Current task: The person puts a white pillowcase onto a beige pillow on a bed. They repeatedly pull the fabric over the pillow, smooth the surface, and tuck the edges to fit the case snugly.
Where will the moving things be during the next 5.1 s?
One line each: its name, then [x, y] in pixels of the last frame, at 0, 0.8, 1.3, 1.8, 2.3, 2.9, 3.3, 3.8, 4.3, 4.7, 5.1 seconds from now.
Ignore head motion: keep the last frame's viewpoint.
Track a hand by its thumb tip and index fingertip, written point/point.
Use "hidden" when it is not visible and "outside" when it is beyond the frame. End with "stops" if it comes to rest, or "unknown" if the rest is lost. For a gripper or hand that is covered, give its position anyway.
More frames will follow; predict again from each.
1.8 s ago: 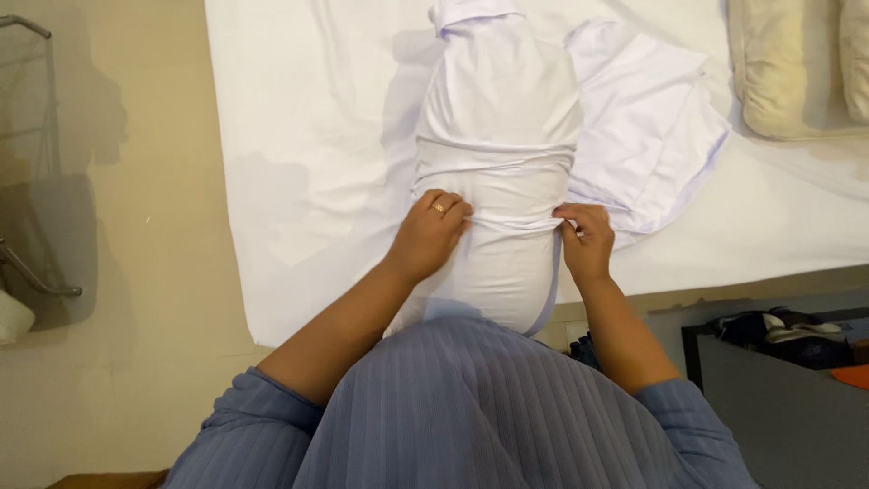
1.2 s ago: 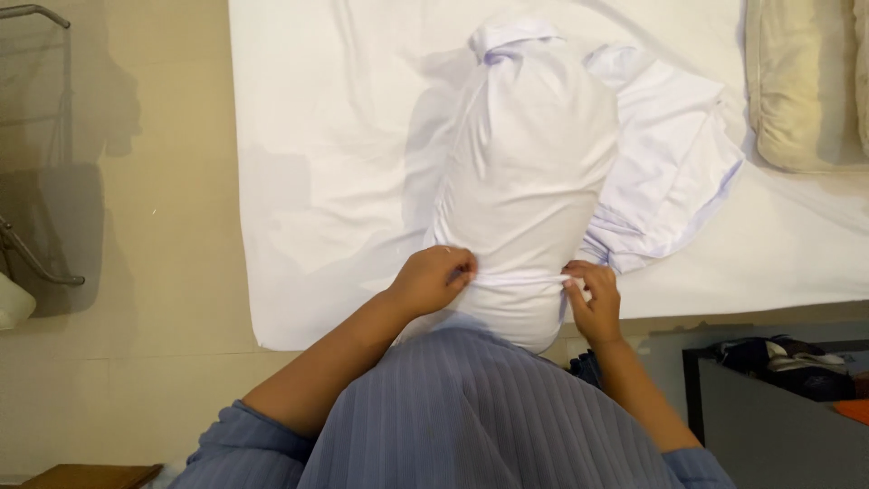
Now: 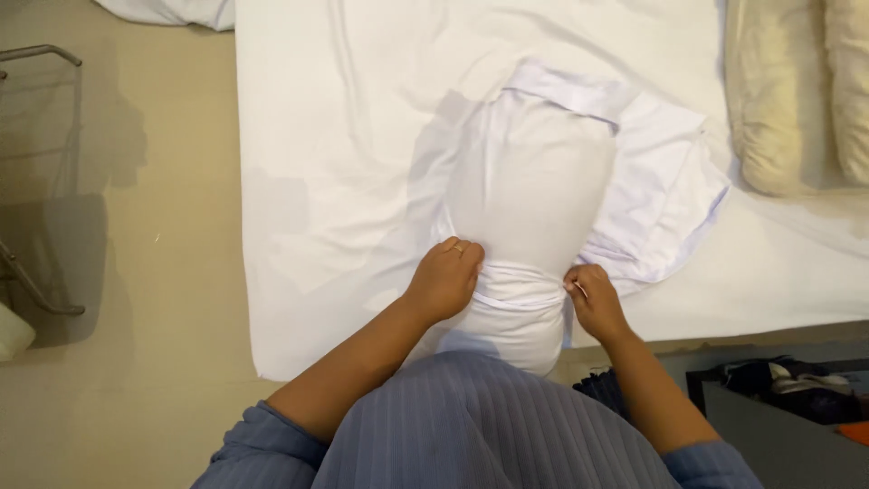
beige bolster pillow: [523, 238] [522, 243] [512, 241] [503, 236] [503, 236] [505, 243] [505, 254] [496, 258] [509, 245] [518, 247] [517, 248]
white bolster pillowcase: [525, 224] [525, 229] [515, 232] [502, 229] [501, 229] [505, 232] [505, 245] [497, 249] [508, 249] [518, 248] [517, 247]
left hand: [478, 265]/[476, 264] [501, 198]/[499, 197] [476, 236]/[472, 230] [448, 162]/[446, 169] [439, 183]/[445, 190] [446, 240]/[455, 248] [431, 238]/[430, 238] [528, 215]/[535, 197] [511, 249]/[511, 246] [505, 251]/[511, 233] [446, 280]/[439, 271]
right hand: [566, 285]/[568, 285] [570, 237]/[570, 243] [557, 266]/[555, 270] [484, 202]/[478, 186] [462, 171]/[468, 169] [435, 260]/[442, 252] [434, 279]/[438, 275] [564, 205]/[564, 198] [562, 228]/[557, 235] [578, 235]/[589, 214] [562, 310]/[592, 280]

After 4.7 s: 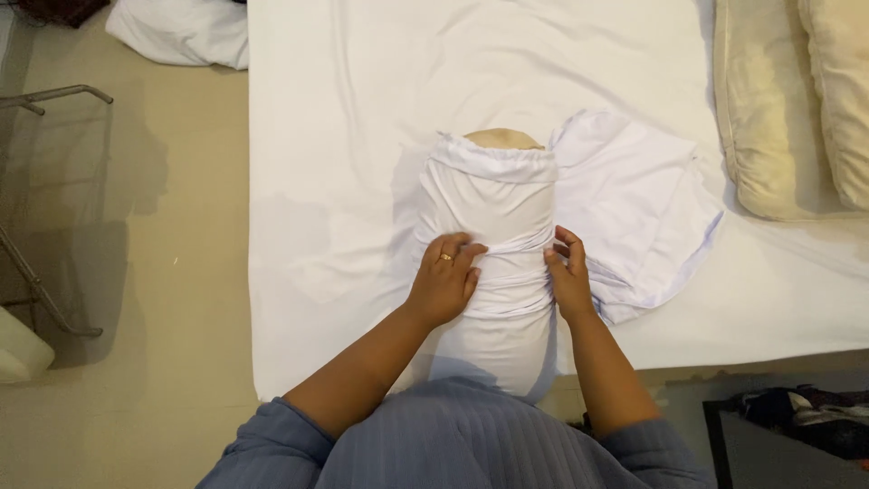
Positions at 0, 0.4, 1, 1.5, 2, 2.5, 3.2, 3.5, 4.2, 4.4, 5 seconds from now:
beige bolster pillow: [489, 265] [489, 267] [458, 290] [463, 311] [524, 270] [539, 279] [538, 263] [544, 245] [534, 261] [535, 261] [549, 261]
white bolster pillowcase: [489, 266] [489, 266] [458, 286] [463, 304] [525, 262] [539, 267] [539, 248] [546, 231] [534, 249] [535, 251] [550, 253]
left hand: [475, 269]/[480, 251] [423, 301]/[418, 293] [392, 485]/[394, 395] [447, 461]/[446, 383] [541, 423]/[534, 349] [492, 295]/[505, 277] [507, 293]/[505, 289] [511, 348]/[507, 346] [513, 242]/[517, 224] [517, 242]/[514, 238] [516, 311]/[515, 308]
right hand: [545, 252]/[555, 232] [535, 324]/[563, 295] [524, 370]/[540, 343] [525, 368]/[527, 320] [584, 302]/[587, 287] [570, 286]/[557, 283] [558, 302]/[556, 291] [564, 343]/[563, 342] [553, 256]/[552, 245] [554, 254]/[551, 253] [566, 320]/[566, 321]

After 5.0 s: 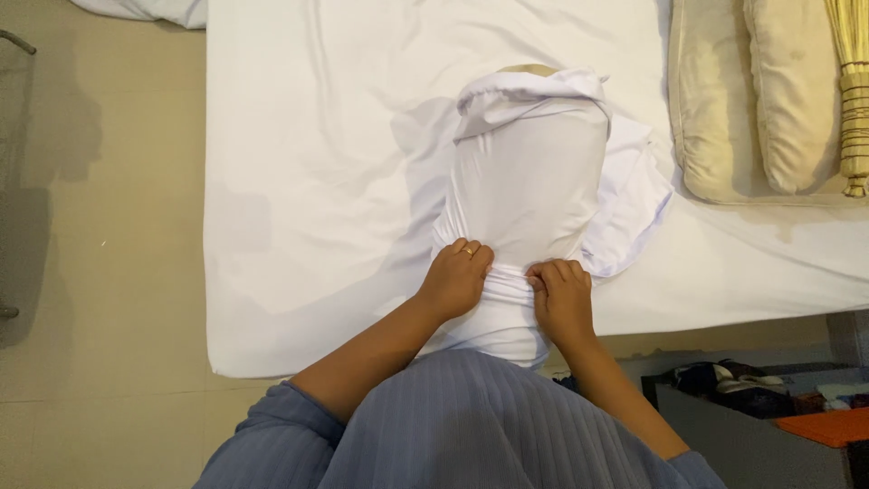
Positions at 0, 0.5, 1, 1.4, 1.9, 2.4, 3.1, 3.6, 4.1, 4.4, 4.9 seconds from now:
beige bolster pillow: [519, 224] [508, 225] [507, 224] [514, 218] [513, 215] [504, 209] [501, 201] [501, 205] [502, 213] [500, 214] [512, 215]
white bolster pillowcase: [520, 217] [508, 216] [507, 216] [514, 225] [513, 221] [503, 219] [501, 209] [501, 214] [502, 213] [500, 214] [512, 208]
left hand: [487, 266]/[486, 264] [502, 177]/[506, 157] [495, 185]/[499, 187] [498, 237]/[501, 236] [489, 215]/[496, 210] [479, 97]/[506, 81] [448, 134]/[445, 136] [453, 103]/[459, 97] [451, 67]/[446, 85] [469, 109]/[449, 129] [470, 281]/[439, 263]
right hand: [529, 278]/[529, 280] [534, 180]/[538, 177] [539, 182]/[542, 173] [535, 238]/[538, 240] [551, 210]/[553, 210] [585, 109]/[577, 86] [575, 104]/[578, 98] [583, 96]/[581, 91] [612, 102]/[628, 101] [568, 159]/[581, 158] [530, 288]/[549, 282]

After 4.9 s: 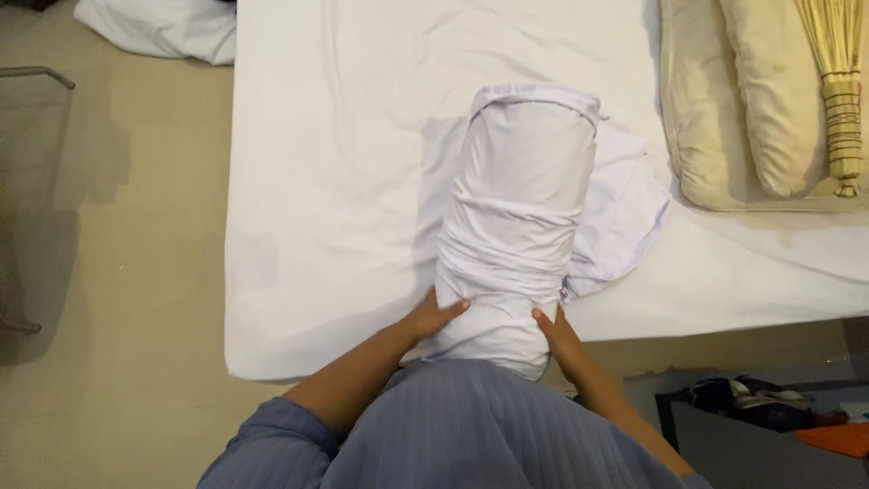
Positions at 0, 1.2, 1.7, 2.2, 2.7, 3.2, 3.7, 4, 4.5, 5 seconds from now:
beige bolster pillow: [513, 238] [480, 165] [474, 164] [467, 188] [470, 183] [468, 198] [470, 203] [462, 195] [459, 180] [458, 169]
white bolster pillowcase: [513, 231] [477, 107] [470, 104] [466, 131] [470, 128] [468, 160] [472, 173] [461, 167] [457, 154] [457, 149]
left hand: [475, 301]/[445, 286] [466, 217]/[446, 172] [447, 282]/[407, 268] [433, 315]/[409, 293] [425, 223]/[429, 208] [425, 267]/[425, 261] [433, 283]/[421, 273] [421, 208]/[423, 178] [418, 212]/[413, 214] [422, 231]/[417, 233]
right hand: [532, 307]/[552, 302] [541, 173]/[557, 158] [488, 293]/[531, 242] [482, 322]/[514, 273] [513, 226]/[512, 215] [518, 274]/[519, 272] [523, 271]/[529, 282] [511, 207]/[519, 183] [509, 224]/[515, 225] [519, 240]/[519, 239]

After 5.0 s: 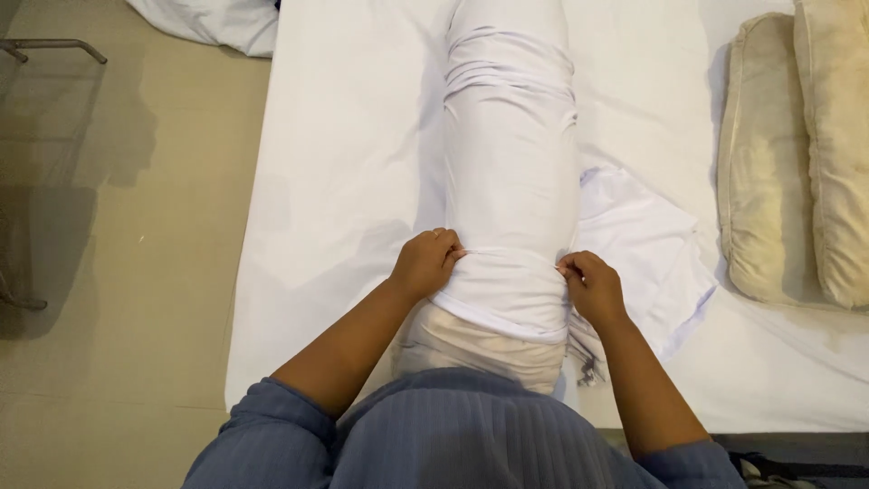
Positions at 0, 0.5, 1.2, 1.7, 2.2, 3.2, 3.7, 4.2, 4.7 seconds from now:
beige bolster pillow: [506, 187] [499, 178] [498, 167] [488, 167] [540, 167] [509, 160] [540, 180] [531, 182] [548, 154]
white bolster pillowcase: [509, 166] [501, 151] [500, 144] [488, 148] [548, 147] [515, 138] [559, 157] [549, 160] [546, 125]
left hand: [462, 250]/[455, 251] [466, 187]/[462, 183] [468, 160]/[465, 164] [460, 191]/[457, 196] [489, 187]/[487, 195] [502, 277]/[498, 256] [494, 272]/[482, 255] [468, 188]/[429, 169] [528, 246]/[535, 189]
right hand: [562, 270]/[562, 269] [545, 198]/[549, 195] [557, 173]/[562, 159] [547, 205]/[549, 206] [569, 248]/[570, 251] [570, 179]/[565, 180] [527, 254]/[526, 257] [600, 183]/[615, 184] [616, 192]/[614, 183]

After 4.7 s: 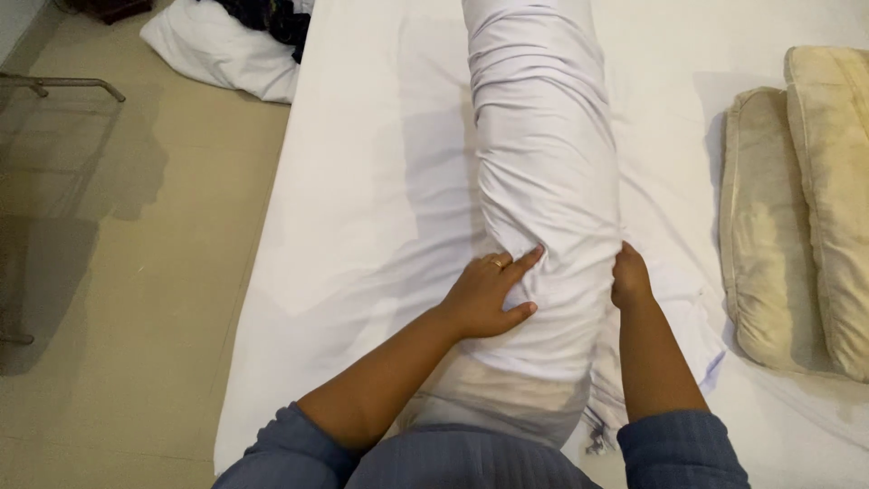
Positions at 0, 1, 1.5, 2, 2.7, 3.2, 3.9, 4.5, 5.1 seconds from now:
beige bolster pillow: [547, 211] [518, 197] [519, 238] [507, 249] [544, 281] [564, 294] [617, 319] [614, 312] [616, 327]
white bolster pillowcase: [546, 183] [510, 165] [518, 203] [506, 203] [553, 219] [575, 250] [630, 265] [621, 278] [619, 298]
left hand: [531, 306]/[538, 249] [523, 323]/[523, 286] [489, 334]/[485, 277] [451, 386]/[419, 339] outside/[575, 466] outside/[564, 460] outside/[580, 449] outside/[612, 442] outside/[578, 448]
right hand: [609, 246]/[607, 236] [487, 245]/[490, 244] [559, 318]/[562, 310] [521, 394]/[570, 366] [609, 380]/[606, 359] [568, 404]/[563, 397] [678, 417]/[679, 398] [581, 359]/[582, 343] [555, 442]/[546, 414]

